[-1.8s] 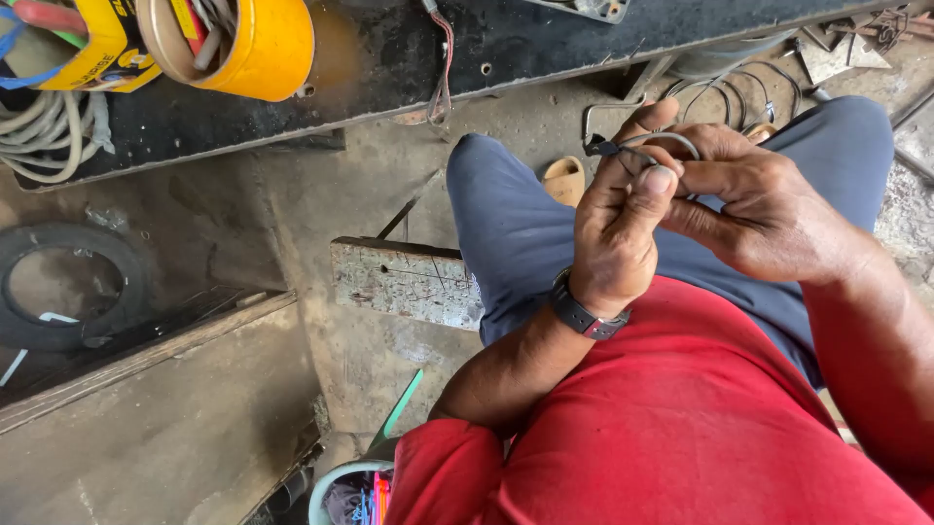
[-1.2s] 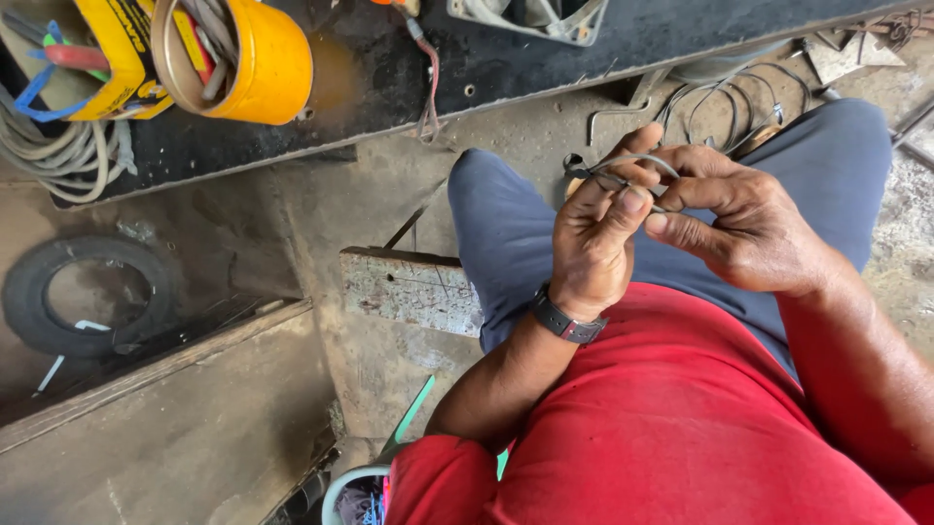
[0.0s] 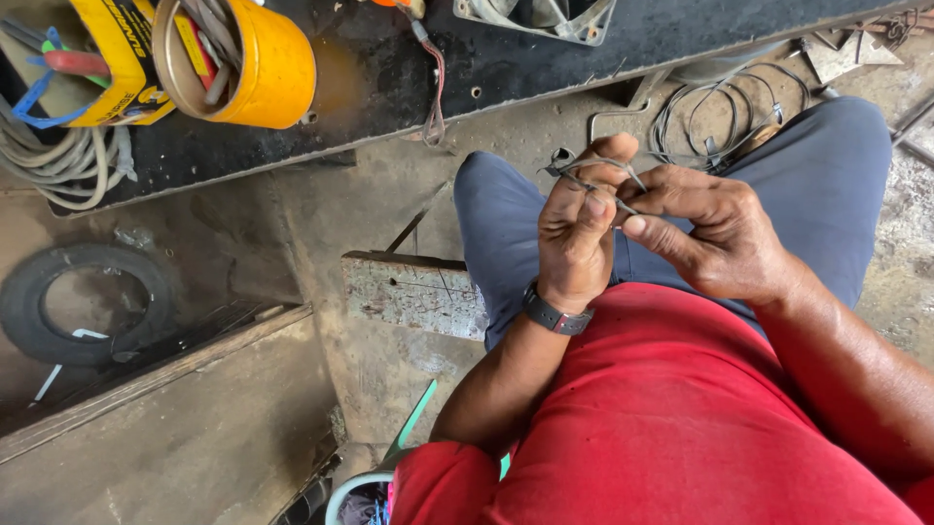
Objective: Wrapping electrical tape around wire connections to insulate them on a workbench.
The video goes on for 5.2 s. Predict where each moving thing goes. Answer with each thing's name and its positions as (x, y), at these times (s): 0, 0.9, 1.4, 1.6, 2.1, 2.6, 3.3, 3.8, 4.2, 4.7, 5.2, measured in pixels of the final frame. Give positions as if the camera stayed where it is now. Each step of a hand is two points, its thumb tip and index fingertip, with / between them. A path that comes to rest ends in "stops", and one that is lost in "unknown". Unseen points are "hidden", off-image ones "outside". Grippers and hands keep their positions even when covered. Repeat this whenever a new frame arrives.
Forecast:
thin black wire with small connector: (598, 178) (625, 210) (627, 180) (622, 176) (608, 197) (615, 190) (617, 219) (587, 208) (580, 208) (580, 208) (598, 203)
left hand: (602, 203)/(617, 180) (559, 209)/(607, 164) (633, 192)/(653, 169) (626, 188)/(649, 174) (639, 218)/(627, 182) (652, 234)/(625, 183) (649, 241)/(616, 218) (611, 231)/(595, 171) (598, 241)/(581, 153) (582, 250)/(576, 166) (607, 225)/(593, 155)
right hand: (629, 230)/(619, 223) (701, 261)/(688, 249) (687, 221)/(706, 179) (670, 190)/(678, 198) (663, 196)/(674, 204) (668, 171)/(678, 187) (678, 244)/(691, 247) (649, 242)/(658, 240) (657, 258)/(656, 238) (622, 229)/(626, 220) (656, 213)/(659, 221)

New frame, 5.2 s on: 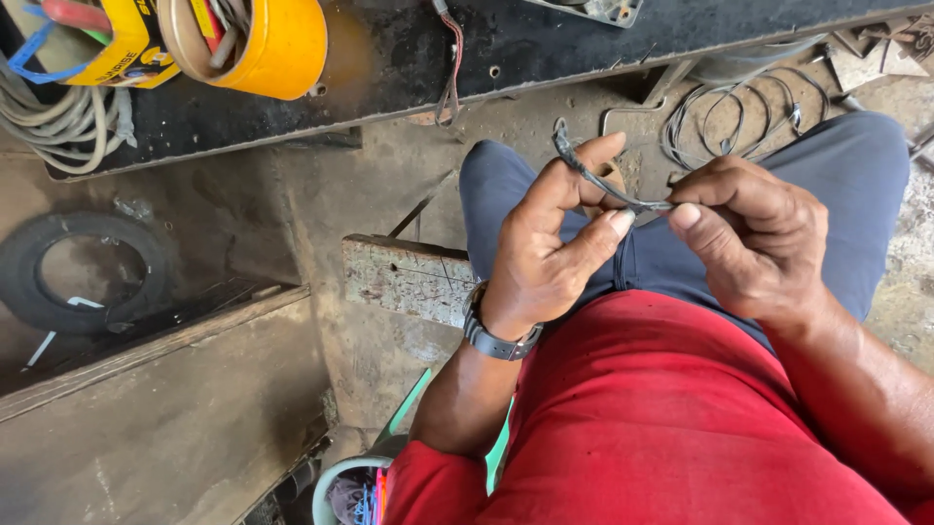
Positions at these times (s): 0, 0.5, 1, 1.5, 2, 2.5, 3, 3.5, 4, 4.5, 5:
thin black wire with small connector: (616, 194) (608, 181) (604, 186) (606, 193) (598, 190) (601, 205) (602, 202) (591, 205) (591, 201) (612, 205) (621, 214)
left hand: (623, 217)/(615, 142) (608, 209)/(607, 197) (599, 212)/(604, 208) (595, 218)/(600, 143) (588, 225)/(591, 224) (584, 229)/(593, 232) (576, 234)/(600, 199) (576, 228)/(586, 226) (589, 194)/(579, 150) (593, 221)/(580, 144) (614, 231)/(593, 150)
right hand: (675, 207)/(677, 216) (672, 218)/(670, 243) (661, 222)/(657, 225) (627, 241)/(647, 209) (643, 220)/(644, 225) (669, 243)/(655, 257) (621, 252)/(640, 228) (646, 245)/(635, 240) (639, 250)/(618, 254) (614, 246)/(613, 230) (666, 228)/(642, 219)

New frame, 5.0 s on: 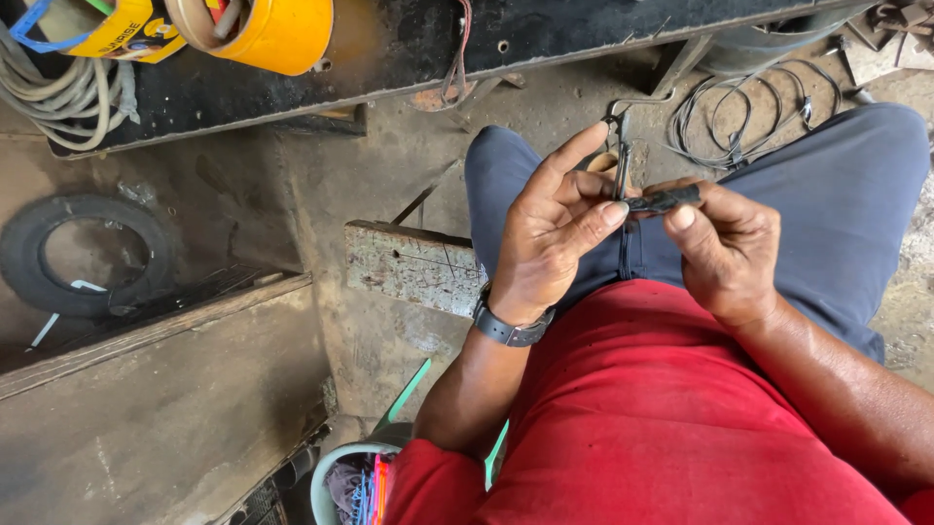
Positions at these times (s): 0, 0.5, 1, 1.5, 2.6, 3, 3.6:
thin black wire with small connector: (628, 195) (618, 191) (623, 193) (630, 188) (666, 189) (698, 179) (687, 170)
left hand: (619, 212)/(600, 129) (607, 206)/(574, 126) (601, 204)/(588, 130) (622, 204)/(593, 156) (626, 204)/(628, 180) (644, 186)/(667, 160) (633, 208)/(618, 161)
right hand: (673, 210)/(649, 202) (721, 155)/(684, 179) (670, 174)/(674, 178) (687, 164)/(692, 175) (757, 177)/(756, 173) (774, 153)/(773, 154) (748, 124)/(749, 130)

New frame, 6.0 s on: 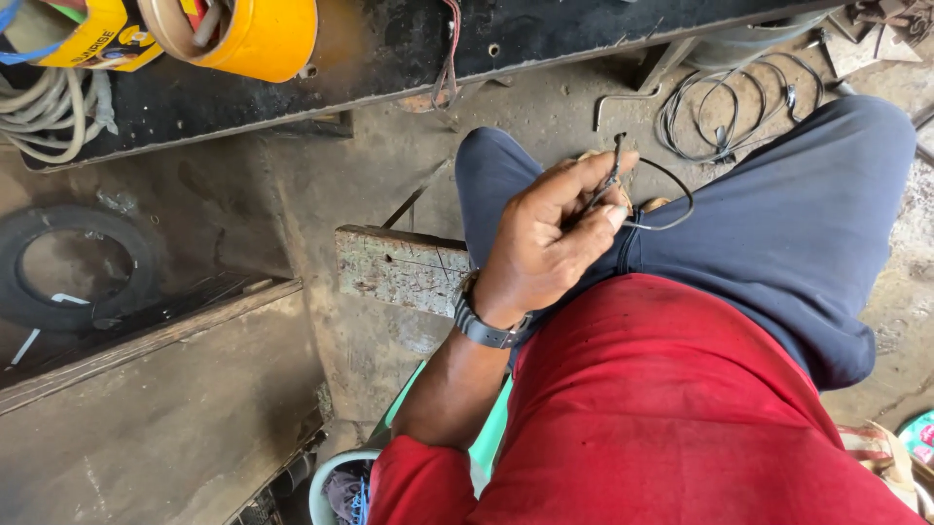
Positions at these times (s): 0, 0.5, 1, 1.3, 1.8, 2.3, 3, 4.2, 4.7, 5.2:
thin black wire with small connector: (636, 187) (670, 166) (665, 200) (662, 185) (670, 200) (664, 198) (653, 210) (673, 197) (667, 190) (666, 176)
left hand: (617, 211)/(625, 155) (656, 213)/(664, 171) (642, 194)/(647, 221) (625, 186)/(648, 188) (648, 240)/(645, 160) (636, 229)/(640, 159) (631, 229)/(630, 152) (664, 206)/(657, 210) (654, 206)/(648, 215) (654, 197)/(654, 205)

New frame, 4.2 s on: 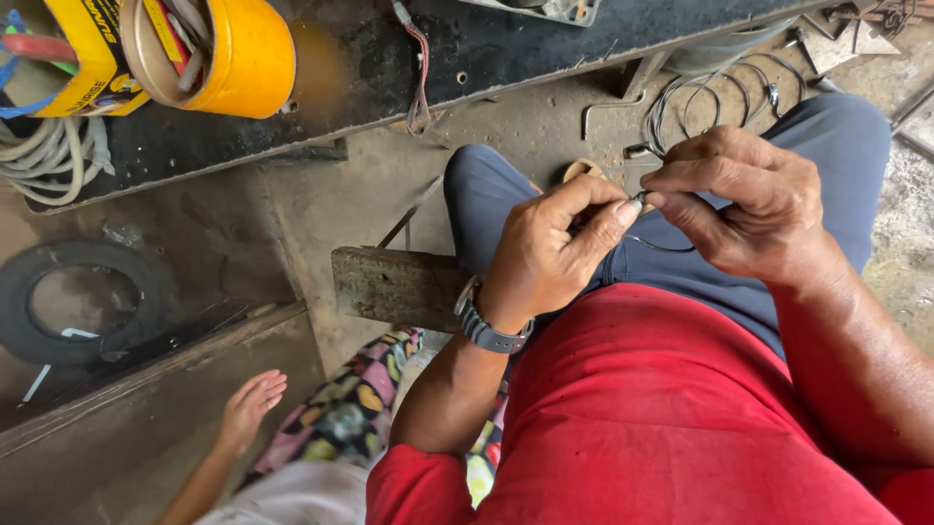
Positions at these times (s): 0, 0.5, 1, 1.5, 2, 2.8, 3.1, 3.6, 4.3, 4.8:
thin black wire with small connector: (641, 201) (635, 195) (634, 181) (632, 166) (632, 163) (625, 180) (625, 193) (620, 190) (617, 205) (613, 212)
left hand: (630, 211)/(626, 215) (623, 211)/(619, 220) (624, 202)/(626, 209) (615, 194)/(642, 140) (621, 209)/(613, 107) (590, 198)/(600, 184) (586, 210)/(596, 206) (575, 209)/(596, 158) (575, 202)/(598, 176) (579, 208)/(599, 179)
right hand: (648, 191)/(649, 184) (639, 189)/(640, 181) (646, 169)/(650, 170) (679, 157)/(671, 148) (689, 151)/(694, 142) (652, 179)/(663, 154) (650, 186)/(661, 177) (666, 185)/(657, 185) (664, 205)/(641, 209) (650, 214)/(626, 209)

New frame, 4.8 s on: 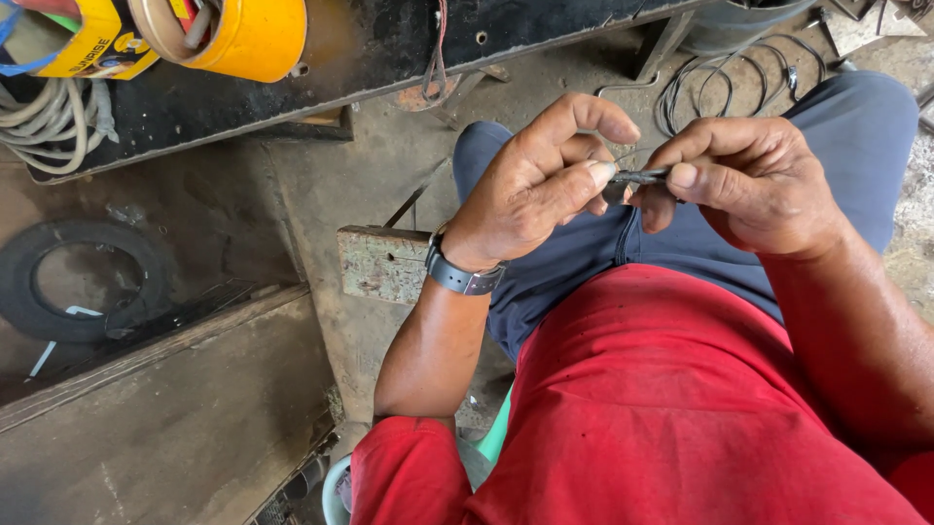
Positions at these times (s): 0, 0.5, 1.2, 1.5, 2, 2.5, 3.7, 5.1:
thin black wire with small connector: (639, 176) (632, 167) (626, 130) (625, 115) (626, 132) (651, 140) (604, 143) (594, 146)
left hand: (606, 168)/(628, 139) (582, 172)/(601, 124) (575, 132)/(592, 107) (576, 113)/(568, 119) (579, 157)/(583, 138) (622, 170)/(652, 154) (571, 148)/(579, 129) (607, 167)/(602, 166)
right hand: (677, 181)/(650, 175) (681, 162)/(662, 163) (681, 125)/(677, 123) (676, 125)/(674, 121) (677, 130)/(677, 119) (713, 101)/(714, 85) (629, 166)/(650, 136) (598, 185)/(602, 186)

